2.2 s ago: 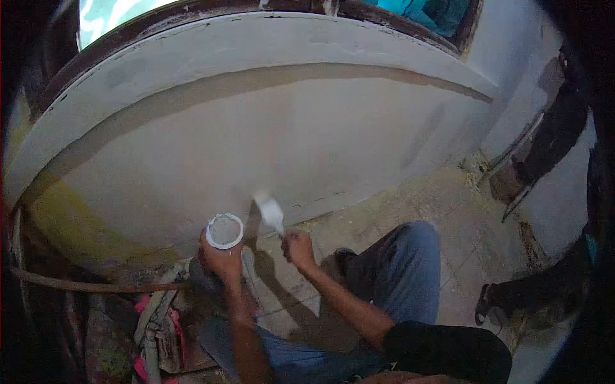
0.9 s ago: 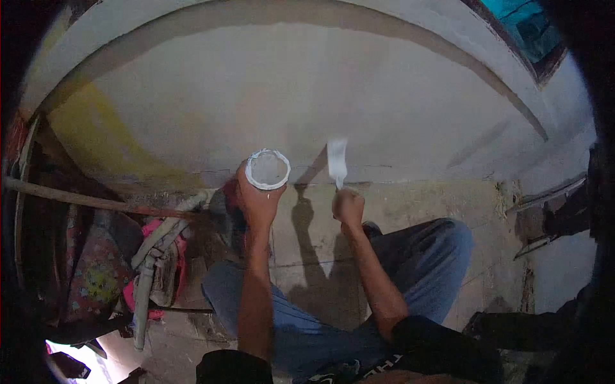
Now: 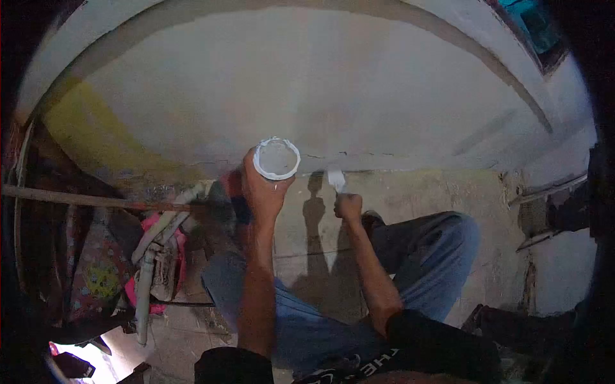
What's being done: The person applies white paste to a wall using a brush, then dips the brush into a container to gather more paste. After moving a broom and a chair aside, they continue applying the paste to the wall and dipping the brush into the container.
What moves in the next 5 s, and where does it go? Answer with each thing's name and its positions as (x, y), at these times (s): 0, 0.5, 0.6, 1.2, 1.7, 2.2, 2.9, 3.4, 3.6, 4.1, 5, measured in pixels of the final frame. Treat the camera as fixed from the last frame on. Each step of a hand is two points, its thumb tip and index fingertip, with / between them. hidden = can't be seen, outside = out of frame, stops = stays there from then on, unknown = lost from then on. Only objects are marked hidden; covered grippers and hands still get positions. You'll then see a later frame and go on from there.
white-coated paintbrush: (337, 182) (419, 90) (387, 97) (396, 114) (342, 172) (410, 84) (351, 161) (390, 101) (372, 151) (344, 151) (349, 175)
right hand: (340, 188)/(336, 193) (422, 131)/(410, 129) (395, 130)/(384, 133) (404, 142)/(395, 145) (344, 186)/(340, 192) (423, 116)/(410, 118) (353, 182)/(350, 188) (385, 133)/(379, 135) (373, 175)/(366, 181) (348, 173)/(345, 180) (351, 192)/(347, 199)

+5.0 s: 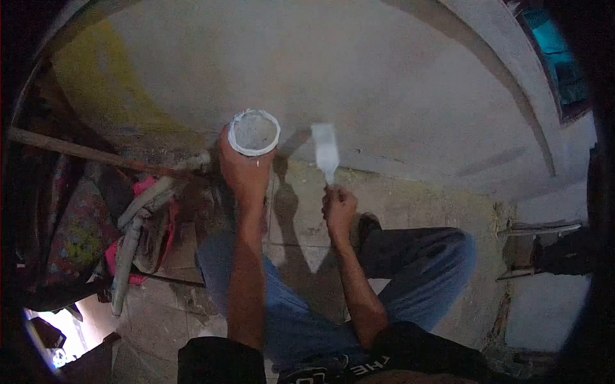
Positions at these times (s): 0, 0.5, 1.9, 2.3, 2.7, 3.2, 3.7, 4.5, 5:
round container of white paste: (254, 134) (254, 134) (252, 135) (251, 137) (254, 133) (270, 133) (307, 138) (268, 126) (243, 126)
white-coated paintbrush: (329, 163) (319, 144) (412, 106) (319, 178) (364, 82) (354, 134) (319, 146) (269, 121) (268, 128)
left hand: (273, 145)/(231, 124) (271, 142)/(233, 124) (268, 147)/(233, 122) (271, 149)/(233, 122) (270, 149)/(232, 115) (287, 151)/(248, 113) (326, 155)/(288, 114) (282, 141)/(253, 111) (264, 138)/(226, 109)
right hand: (329, 182)/(324, 189) (321, 163)/(317, 169) (392, 148)/(377, 152) (325, 185)/(323, 190) (390, 131)/(385, 133) (409, 156)/(410, 143) (356, 176)/(354, 155) (288, 140)/(281, 122) (306, 132)/(300, 120)

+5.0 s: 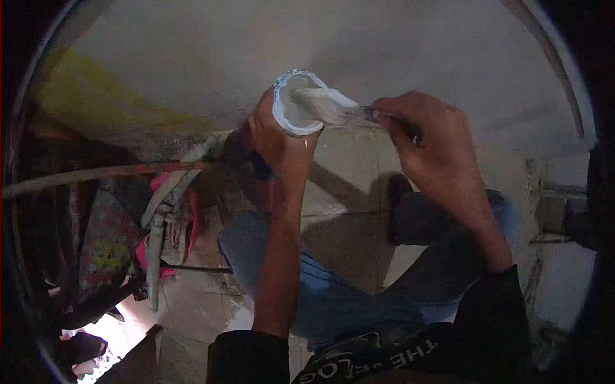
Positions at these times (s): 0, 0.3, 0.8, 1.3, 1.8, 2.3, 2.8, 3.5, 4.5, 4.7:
round container of white paste: (298, 104) (290, 103) (292, 102) (294, 98) (300, 96) (301, 97) (299, 98) (299, 98) (303, 99) (314, 96)
white-coated paintbrush: (344, 111) (357, 112) (353, 123) (387, 28) (363, 118) (459, 50) (359, 120) (451, 40) (443, 43) outside
left hand: (321, 116)/(276, 86) (310, 116)/(263, 87) (312, 118)/(265, 88) (316, 107)/(266, 90) (327, 104)/(271, 90) (329, 102)/(272, 89) (327, 105)/(270, 90) (324, 107)/(268, 92) (331, 111)/(269, 89) (348, 112)/(282, 86)
right hand: (390, 118)/(381, 103) (408, 126)/(400, 111) (387, 153)/(384, 147) (381, 73)/(378, 70) (363, 138)/(366, 146) (460, 93)/(446, 92) (358, 137)/(362, 140) (460, 81)/(448, 83) (458, 88)/(445, 78) (491, 49)/(471, 40)

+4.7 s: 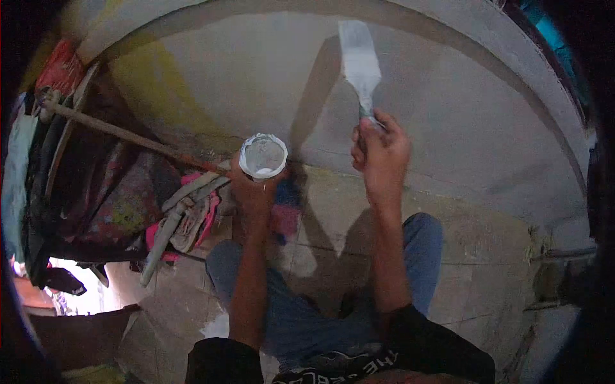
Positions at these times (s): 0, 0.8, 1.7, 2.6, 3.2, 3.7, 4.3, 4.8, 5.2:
white-coated paintbrush: (363, 79) (374, 79) (405, 62) (404, 89) (361, 172) (388, 102) (413, 97) (378, 158) (379, 157)
right hand: (364, 121)/(363, 116) (381, 110)/(370, 119) (405, 104)/(396, 100) (408, 125)/(398, 123) (360, 178)/(356, 184) (387, 132)/(382, 130) (416, 130)/(407, 127) (377, 172)/(372, 176) (381, 169)/(377, 174)

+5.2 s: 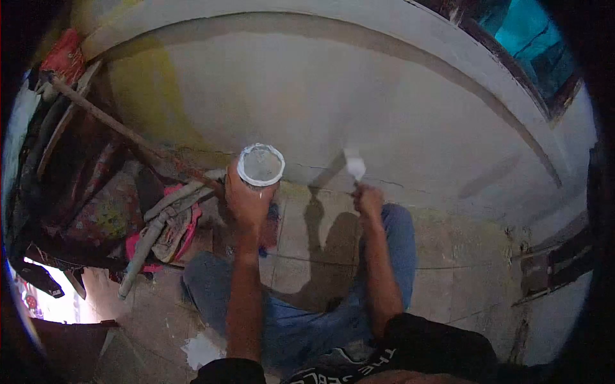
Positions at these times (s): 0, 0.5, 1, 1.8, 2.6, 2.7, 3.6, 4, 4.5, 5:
white-coated paintbrush: (357, 170) (381, 106) (331, 156) (323, 123) (315, 110) (324, 97) (308, 125) (299, 139) (298, 191) (317, 112)
right hand: (358, 180)/(355, 185) (389, 131)/(379, 129) (334, 169)/(329, 172) (328, 138)/(321, 141) (323, 129)/(316, 130) (326, 125)/(318, 125) (313, 146)/(307, 151) (305, 146)/(300, 151) (303, 189)/(301, 192) (324, 135)/(318, 140)

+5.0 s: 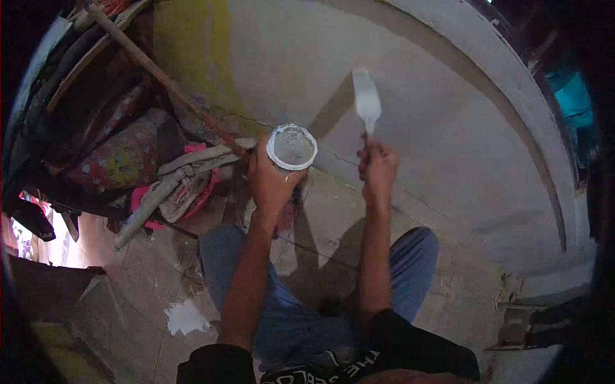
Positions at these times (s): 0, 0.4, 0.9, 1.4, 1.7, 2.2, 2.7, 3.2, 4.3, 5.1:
round container of white paste: (291, 149) (291, 149) (294, 152) (294, 153) (295, 153) (294, 154) (295, 154) (294, 151) (287, 157) (276, 191)
white-coated paintbrush: (368, 109) (337, 155) (360, 119) (379, 125) (401, 124) (437, 122) (363, 182) (342, 124) (318, 159) (303, 137)
left hand: (306, 165)/(275, 133) (303, 163)/(273, 133) (304, 168)/(280, 136) (304, 168)/(279, 134) (304, 169)/(282, 137) (304, 170)/(282, 137) (304, 171)/(282, 137) (305, 166)/(280, 137) (299, 174)/(273, 142) (285, 215)/(261, 167)
right hand: (370, 135)/(362, 138) (339, 163)/(336, 166) (358, 144)/(352, 148) (385, 146)/(376, 147) (401, 153)/(392, 152) (431, 155)/(421, 151) (364, 193)/(359, 195) (343, 147)/(337, 146) (323, 171)/(325, 176) (311, 153)/(308, 150)

